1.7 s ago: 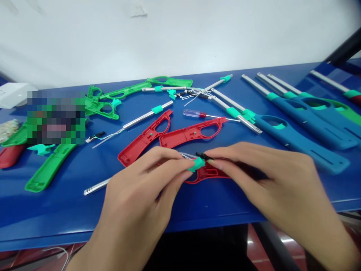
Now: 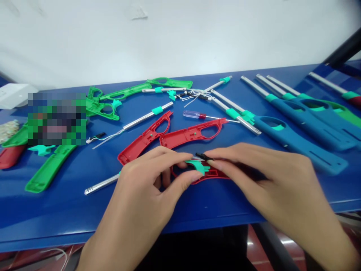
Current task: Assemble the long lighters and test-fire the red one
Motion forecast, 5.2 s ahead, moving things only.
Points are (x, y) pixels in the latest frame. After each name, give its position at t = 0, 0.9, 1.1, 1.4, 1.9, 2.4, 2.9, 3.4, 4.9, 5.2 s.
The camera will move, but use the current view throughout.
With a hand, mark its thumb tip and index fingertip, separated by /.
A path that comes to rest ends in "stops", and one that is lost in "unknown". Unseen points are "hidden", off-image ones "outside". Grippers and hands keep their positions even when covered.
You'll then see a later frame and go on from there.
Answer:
teal plastic trigger: (198, 166) (193, 157) (194, 156) (194, 156) (195, 157) (195, 158) (198, 157) (195, 157) (197, 155) (199, 157)
black igniter with white wires: (203, 157) (205, 160) (207, 162) (207, 163) (206, 164) (207, 165) (208, 164) stops
metal lighter tube with teal collar: (112, 179) (112, 179) (112, 179) (112, 179) (112, 179) (112, 179) (112, 179) (112, 179) (118, 183) (117, 184)
left hand: (187, 165)/(199, 163) (180, 157)/(190, 153) (184, 160)/(193, 156) (190, 162)/(195, 146) (190, 164)/(196, 146) (189, 164)/(195, 148) (190, 161)/(198, 144) (192, 163)/(195, 145) (186, 162)/(192, 138) (188, 163)/(197, 141)
right hand: (219, 157)/(206, 159) (218, 161)/(207, 163) (219, 159)/(211, 163) (218, 159)/(211, 164) (219, 159)/(209, 164) (219, 161)/(211, 167) (221, 160)/(212, 166) (220, 159)/(209, 163) (222, 160)/(209, 163) (222, 160)/(206, 161)

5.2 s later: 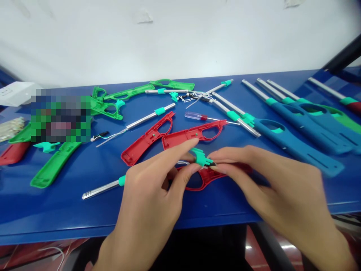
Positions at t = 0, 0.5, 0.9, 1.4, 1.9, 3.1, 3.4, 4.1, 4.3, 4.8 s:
teal plastic trigger: (200, 157) (203, 159) (204, 162) (198, 160) (202, 163) (202, 166) (202, 166) (201, 170) stops
black igniter with white wires: (211, 163) (212, 165) (212, 165) (213, 165) (213, 169) (213, 168) (213, 168) (212, 174) stops
metal lighter tube with teal collar: (121, 181) (122, 183) (121, 190) (120, 193) (122, 194) (122, 193) (123, 192) (123, 190) (124, 190) (131, 166)
red lighter casing half: (210, 175) (210, 175) (210, 175) (210, 175) (210, 175) (210, 175) (210, 175) (210, 175) (210, 175) (217, 194)
left hand: (189, 163)/(199, 142) (191, 163)/(202, 142) (191, 163)/(207, 153) (188, 163)/(201, 154) (189, 162)/(206, 154) (188, 170)/(203, 157) (186, 169)/(202, 156) (184, 169)/(203, 161) (182, 169)/(203, 161) (189, 172)/(202, 159)
right hand: (223, 161)/(207, 162) (223, 160)/(212, 158) (221, 160)/(213, 158) (222, 162)/(211, 157) (223, 161)/(213, 153) (220, 166)/(212, 169) (222, 165)/(213, 169) (216, 172)/(214, 174) (216, 171)/(213, 165) (223, 168)/(216, 173)

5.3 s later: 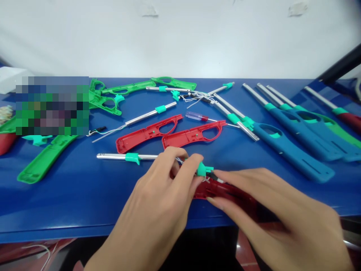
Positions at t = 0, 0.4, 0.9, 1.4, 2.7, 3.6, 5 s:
teal plastic trigger: (202, 169) (200, 167) (202, 174) (198, 166) (192, 175) (184, 181) (167, 187)
black igniter with white wires: (214, 176) (217, 182) (221, 188) (217, 177) (211, 189) (214, 188) (211, 181)
metal lighter tube with teal collar: (134, 157) (136, 157) (136, 157) (134, 159) (136, 155) (134, 155) (127, 161)
red lighter casing half: (217, 190) (220, 191) (228, 195) (225, 188) (223, 189) (223, 191) (210, 189)
left hand: (182, 175)/(203, 162) (187, 181)/(214, 168) (197, 182)/(201, 197) (196, 179)/(208, 174) (173, 195)/(205, 188) (183, 191)/(205, 183) (183, 169)/(187, 163)
right hand: (219, 193)/(212, 183) (219, 187)/(214, 187) (222, 187)/(213, 188) (218, 186)/(221, 184) (221, 188)/(218, 190) (223, 185)/(216, 189) (228, 178)/(220, 185)

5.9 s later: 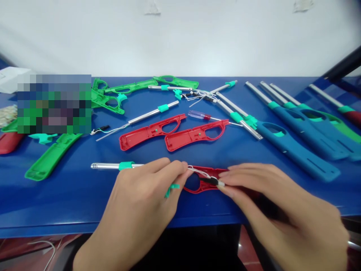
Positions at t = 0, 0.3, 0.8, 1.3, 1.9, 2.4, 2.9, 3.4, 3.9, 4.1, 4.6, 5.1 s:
teal plastic trigger: (171, 189) (173, 190) (175, 188) (177, 187) (179, 186) (182, 185) (182, 186) (181, 185) (181, 185) (183, 185) (187, 207) (199, 209)
black igniter with white wires: (213, 181) (215, 181) (208, 180) (212, 179) (213, 180) (209, 179) (207, 184) (209, 182) (204, 181) (203, 181) (205, 181) (211, 183)
metal lighter tube with teal collar: (127, 166) (127, 166) (126, 166) (128, 162) (130, 159) stops
left hand: (183, 167)/(185, 179) (182, 169)/(183, 183) (184, 167)/(182, 187) (184, 167)/(182, 186) (184, 167)/(183, 179) (181, 168)/(182, 183) (178, 168)/(182, 184) (183, 166)/(181, 186) (177, 169)/(179, 191) (179, 168)/(181, 188) (184, 183)/(199, 187) (173, 188)/(194, 205)
right hand: (231, 181)/(223, 186) (221, 184)/(217, 181) (219, 175)/(219, 184) (228, 179)/(220, 191) (232, 186)/(217, 192) (215, 177)/(218, 183) (215, 184)/(214, 190) (217, 184)/(213, 187) (210, 178)/(213, 189) (207, 177)/(214, 192) (206, 174)/(226, 199) (225, 184)/(221, 186)

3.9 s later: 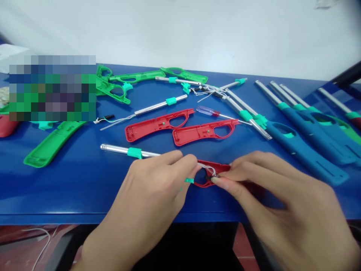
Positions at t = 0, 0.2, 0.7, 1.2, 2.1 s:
teal plastic trigger: (189, 181) (191, 181) (195, 203) (209, 206) hidden
black igniter with white wires: (213, 178) (211, 178) (213, 178) (220, 180) (224, 181)
left hand: (185, 164)/(187, 186) (187, 163)/(188, 184) (192, 179)/(209, 184) (182, 183)/(202, 201) (187, 178)/(203, 199)
right hand: (220, 176)/(222, 187) (216, 174)/(222, 189) (216, 171)/(235, 197) (235, 182)/(230, 184) (227, 174)/(230, 186)

